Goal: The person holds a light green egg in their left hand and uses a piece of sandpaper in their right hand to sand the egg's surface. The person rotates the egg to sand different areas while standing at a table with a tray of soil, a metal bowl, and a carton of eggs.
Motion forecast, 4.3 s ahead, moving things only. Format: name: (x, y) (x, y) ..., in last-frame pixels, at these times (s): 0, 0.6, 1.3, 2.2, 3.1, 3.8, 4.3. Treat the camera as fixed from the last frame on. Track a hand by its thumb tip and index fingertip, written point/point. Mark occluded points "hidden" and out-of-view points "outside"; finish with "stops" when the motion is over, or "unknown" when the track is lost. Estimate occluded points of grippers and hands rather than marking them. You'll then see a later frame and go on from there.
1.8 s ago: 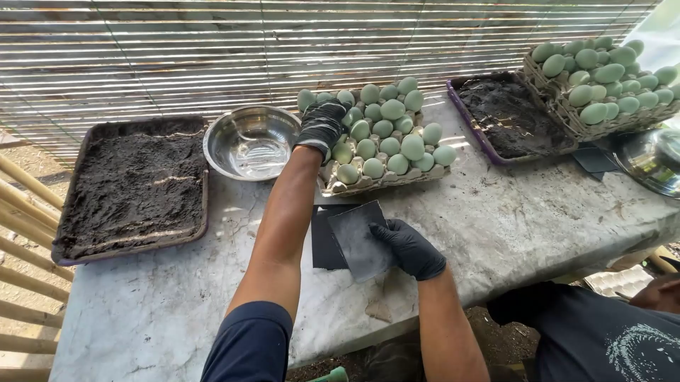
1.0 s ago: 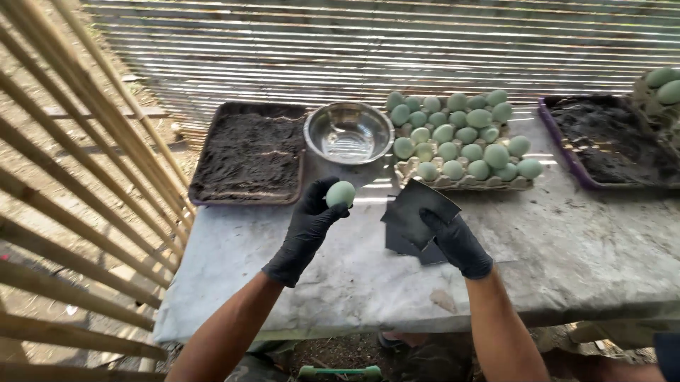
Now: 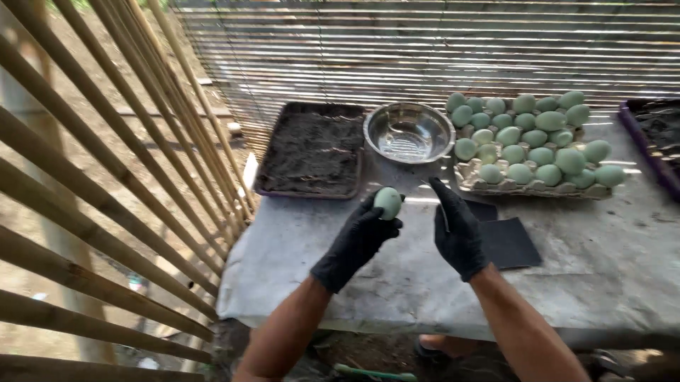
light green egg: (387, 203) (383, 213) (383, 222) (393, 224) stops
left hand: (384, 206)/(386, 190) (389, 215)/(391, 194) (379, 203)/(393, 201) (402, 238)/(406, 211) (407, 237)/(407, 210) (401, 232)/(406, 206) (396, 222)/(401, 206)
right hand: (441, 205)/(430, 179) (445, 199)/(436, 178) (440, 199)/(429, 180) (445, 198)/(441, 186) (440, 197)/(438, 186) (457, 198)/(457, 184) (440, 200)/(442, 194)

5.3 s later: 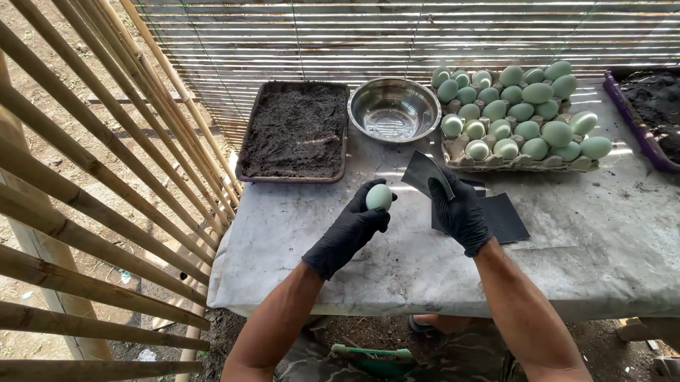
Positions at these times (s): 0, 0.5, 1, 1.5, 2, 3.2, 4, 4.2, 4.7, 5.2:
light green egg: (378, 197) (384, 159) (386, 159) (387, 159) (390, 159) (389, 159) (386, 159) (391, 165) stops
sandpaper piece with green backing: (427, 176) (432, 147) (406, 161) (404, 170) (410, 159) (420, 158) (402, 171) (417, 161) (412, 155) (407, 175)
left hand: (385, 210)/(383, 182) (377, 146)/(386, 142) (389, 164)/(394, 152) (387, 164)/(385, 147) (388, 162)/(390, 147) (379, 161)/(383, 146) (385, 168)/(387, 149) (389, 170)/(388, 150) (385, 171)/(392, 159) (386, 169)/(394, 159)
right hand: (429, 177)/(427, 164) (432, 143)/(433, 133) (404, 171)/(397, 151) (394, 191)/(387, 166) (404, 181)/(397, 157) (417, 169)/(416, 145) (398, 188)/(392, 165) (415, 178)/(412, 153) (410, 173)/(406, 148) (404, 201)/(401, 172)

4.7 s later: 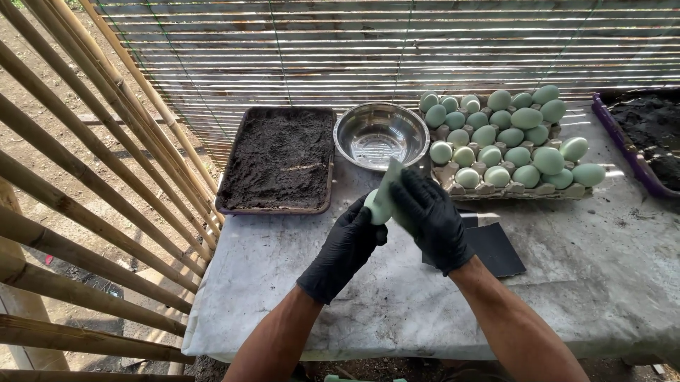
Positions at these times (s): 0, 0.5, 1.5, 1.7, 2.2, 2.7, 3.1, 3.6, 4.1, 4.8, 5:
sandpaper piece with green backing: (395, 195) (392, 215) (382, 212) (398, 198) (379, 213) (387, 210) (378, 211) (378, 217) (399, 211) (383, 209) (385, 211)
left hand: (369, 210)/(377, 196) (370, 208)/(378, 196) (382, 218)/(368, 190) (384, 218)/(369, 189) (385, 224)/(369, 188) (387, 223)/(367, 190) (382, 223)/(370, 193) (372, 225)/(366, 195) (367, 213)/(372, 192) stops
right hand: (394, 214)/(389, 188) (389, 242)/(384, 213) (379, 234)/(375, 204) (399, 211)/(400, 183) (377, 234)/(374, 204) (388, 223)/(384, 198) (379, 226)/(371, 199) (381, 237)/(376, 208) (391, 215)/(405, 217) (379, 232)/(368, 211) (383, 237)/(369, 211)

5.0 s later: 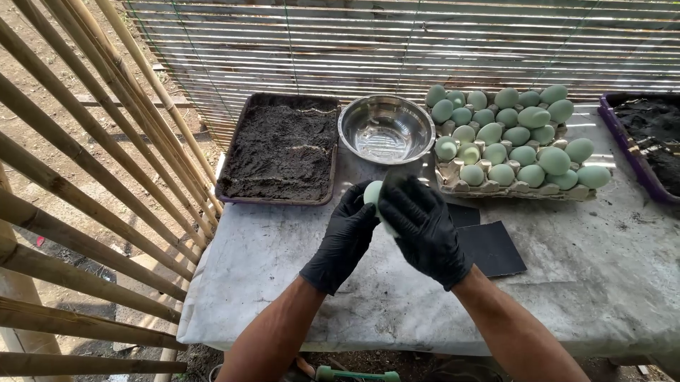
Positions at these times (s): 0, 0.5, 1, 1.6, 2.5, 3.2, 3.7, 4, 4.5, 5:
sandpaper piece with green backing: (391, 203) (390, 204) (397, 196) (387, 212) (396, 194) (395, 197) (394, 188) stops
left hand: (375, 202)/(370, 181) (377, 207)/(369, 183) (378, 208)/(372, 186) (377, 202)/(370, 184) (388, 215)/(377, 184) (384, 210)/(370, 178) (371, 197)/(367, 174) (377, 200)/(369, 175) (370, 200)/(371, 181) (380, 205)/(374, 181)
right hand: (388, 229)/(374, 203) (388, 237)/(375, 205) (397, 227)/(386, 194) (397, 232)/(374, 211) (411, 216)/(388, 189) (408, 218)/(385, 195) (405, 206)/(392, 183) (402, 209)/(385, 187) (403, 205)/(389, 183) (403, 211)/(384, 190)

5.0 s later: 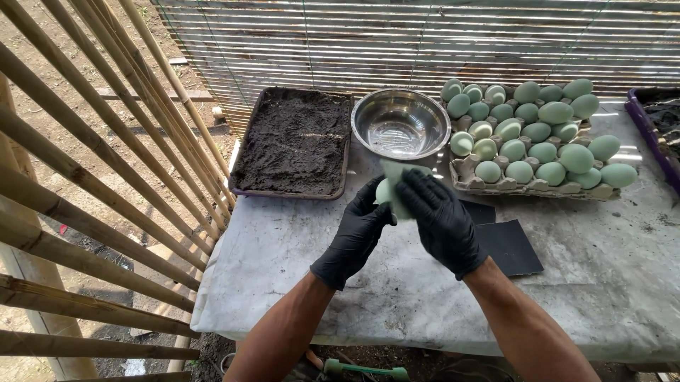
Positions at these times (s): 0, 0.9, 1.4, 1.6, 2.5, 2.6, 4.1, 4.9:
sandpaper piece with green backing: (403, 188) (400, 188) (405, 182) (400, 186) (402, 194) (392, 214) (406, 192) (404, 187)
left hand: (392, 202)/(386, 177) (390, 199)/(386, 177) (388, 197)/(388, 179) (381, 192)/(381, 173) (382, 192)/(383, 173) (379, 190)/(379, 172) (374, 188)/(376, 173) (387, 199)/(381, 171)
right hand: (415, 208)/(396, 187) (411, 209)/(396, 188) (420, 203)/(404, 182) (417, 214)/(394, 195) (422, 211)/(403, 194) (414, 226)/(393, 217) (411, 214)/(398, 189) (408, 213)/(399, 188)

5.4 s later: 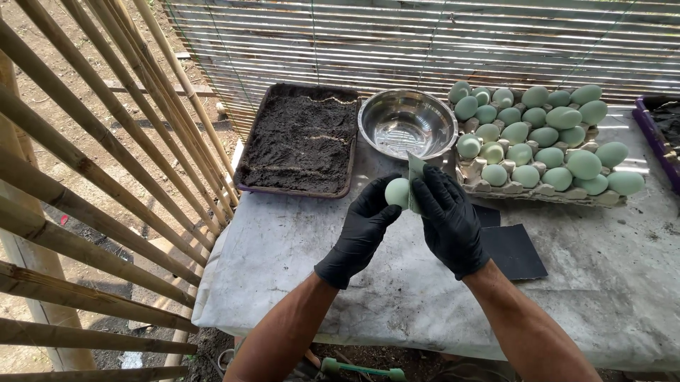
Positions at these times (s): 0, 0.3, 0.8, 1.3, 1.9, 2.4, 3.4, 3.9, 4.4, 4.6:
sandpaper piece with green backing: (416, 183) (412, 190) (413, 187) (409, 186) (412, 188) (409, 194) (406, 203) (409, 204) (415, 190) (413, 188)
left hand: (401, 203)/(393, 173) (405, 204)/(396, 173) (410, 211)/(394, 174) (397, 197)/(385, 175) (397, 198)/(383, 169) (393, 196)/(384, 173) (390, 198)/(388, 173) (388, 196)/(389, 174) (399, 201)/(399, 176) (397, 198)/(394, 178)
right hand: (420, 207)/(412, 183) (420, 214)/(405, 193) (432, 208)/(415, 188) (427, 207)/(410, 188) (426, 206)/(413, 188) (423, 213)/(404, 193) (421, 223)/(397, 207) (419, 224)/(397, 206) (430, 211)/(412, 188) (430, 208)/(411, 186)

